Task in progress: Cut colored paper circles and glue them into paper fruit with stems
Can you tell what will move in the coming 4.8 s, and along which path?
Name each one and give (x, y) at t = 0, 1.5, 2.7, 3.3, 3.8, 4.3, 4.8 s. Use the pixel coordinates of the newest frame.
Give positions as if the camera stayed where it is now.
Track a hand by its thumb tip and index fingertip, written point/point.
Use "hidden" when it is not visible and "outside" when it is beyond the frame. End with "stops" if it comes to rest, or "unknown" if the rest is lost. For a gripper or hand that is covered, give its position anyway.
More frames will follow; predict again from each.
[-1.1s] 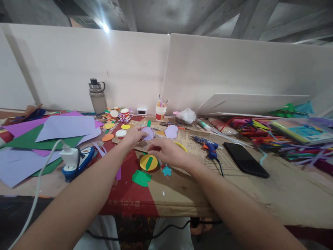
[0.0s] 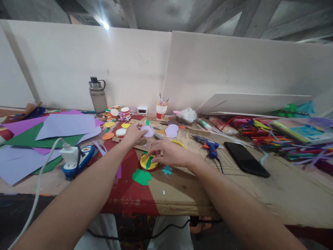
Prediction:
purple paper circle with green stem: (147, 131) (142, 125) (141, 126) (143, 128) (144, 141) stops
small green paper strip: hidden (135, 153) hidden (146, 135) (154, 136) (156, 132) (152, 128)
red-handled scissors: (158, 138) (158, 138) (158, 138) (158, 138) (158, 138) (158, 138) (168, 149)
left hand: (147, 131)/(145, 127) (141, 123)/(140, 122) (140, 124)/(139, 123) (143, 128)/(141, 127) (150, 125)/(148, 128) (159, 132)/(158, 129) (155, 126)/(151, 127)
right hand: (152, 161)/(147, 158) (137, 150)/(142, 156) (140, 157)/(140, 154) (151, 134)/(147, 134) (160, 134)/(156, 128) (162, 125)/(160, 124) (167, 144)/(170, 143)

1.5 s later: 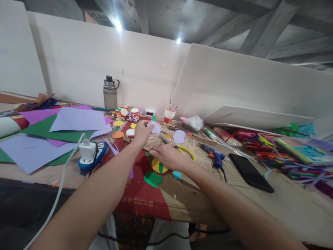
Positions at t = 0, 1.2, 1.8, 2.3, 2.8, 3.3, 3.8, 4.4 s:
purple paper circle with green stem: (154, 127) (153, 128) (155, 130) (154, 143) stops
small green paper strip: (147, 153) hidden (159, 137) (166, 139) (170, 136) (166, 131) (158, 123) (156, 119)
red-handled scissors: (163, 140) (163, 140) (163, 140) (163, 140) (163, 140) (174, 154) (172, 140) (170, 140)
left hand: (154, 125)/(152, 124) (153, 126)/(151, 125) (155, 130)/(152, 129) (163, 128)/(161, 131) (173, 136)/(171, 133) (170, 130)/(165, 130) (160, 121)/(156, 123) (156, 118)/(154, 118)
right hand: (151, 151)/(153, 157) (150, 158)/(149, 155) (164, 137)/(161, 136) (172, 137)/(169, 131) (176, 129)/(174, 128) (177, 148)/(180, 147) (176, 141)/(172, 132) (167, 139)/(166, 134)

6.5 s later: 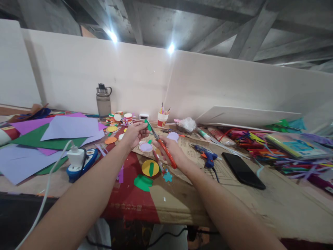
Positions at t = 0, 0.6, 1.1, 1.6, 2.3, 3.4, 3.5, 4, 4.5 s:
small green paper strip: (149, 126) (158, 133) (148, 126) (147, 125) (146, 124) (145, 124) (147, 124) stops
red-handled scissors: (163, 146) (168, 137) (161, 145) (162, 144) (162, 144) (161, 145) (161, 145) (162, 145) hidden
left hand: (149, 124)/(145, 125) (160, 131)/(153, 129) (149, 124)/(145, 126) (148, 123)/(144, 124) (148, 122)/(143, 125) (146, 123)/(144, 125) (148, 123)/(145, 126) stops
right hand: (153, 142)/(155, 144) (156, 136)/(161, 137) (152, 143)/(154, 140) (152, 142)/(155, 144) stops

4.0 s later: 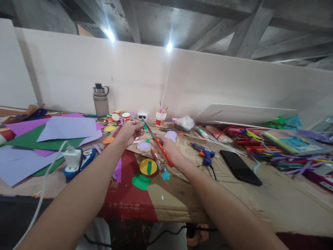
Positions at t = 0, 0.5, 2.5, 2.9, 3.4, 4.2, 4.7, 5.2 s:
purple paper circle with green stem: (144, 147) (144, 147) (144, 147) (144, 147) (144, 147) (144, 147) (148, 143) (156, 136)
small green paper strip: (144, 124) (145, 125) (143, 127) (149, 127) (153, 129) (170, 134) (167, 138) (165, 138)
red-handled scissors: (159, 144) hidden (161, 141) (162, 150) (164, 151) (167, 155) stops
left hand: (147, 124)/(143, 125) (147, 124)/(143, 125) (145, 122)/(139, 123) (149, 124)/(145, 126) (151, 128)/(146, 126) (142, 139)/(139, 140) (141, 139)/(143, 138) (148, 133)/(150, 132)

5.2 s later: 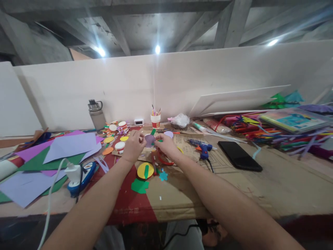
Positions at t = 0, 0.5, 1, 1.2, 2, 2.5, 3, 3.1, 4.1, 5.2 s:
purple paper circle with green stem: (149, 140) (150, 139) (147, 141) (144, 140) (145, 140) (148, 137) (143, 135) (143, 136) (145, 138) (139, 138)
small green paper strip: (160, 140) (162, 136) (159, 144) (157, 148) (155, 143) (152, 141) (149, 139) (149, 140) (149, 142) (151, 151)
left hand: (142, 139)/(144, 138) (147, 138)/(146, 140) (145, 138)/(142, 141) (142, 138)/(140, 141) (145, 137)/(141, 138) (149, 136)/(148, 136) (148, 138)/(143, 135) (147, 137)/(143, 135) (147, 137)/(144, 137) (140, 137)/(138, 136)
right hand: (155, 143)/(154, 140) (157, 136)/(159, 135) (156, 140)/(158, 140) (156, 147)/(156, 145) (154, 141)/(157, 138) (152, 140)/(157, 137) (151, 141)/(154, 145) (151, 141)/(153, 146) (150, 145)/(152, 151) (161, 139)/(160, 143)

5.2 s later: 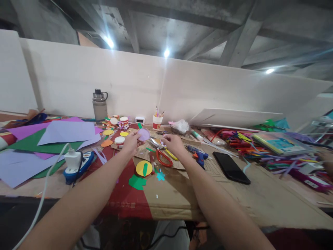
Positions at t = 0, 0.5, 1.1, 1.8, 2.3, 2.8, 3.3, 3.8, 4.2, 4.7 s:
blue hot glue gun: (199, 154) (203, 148) (207, 141) (164, 134) (159, 138) stops

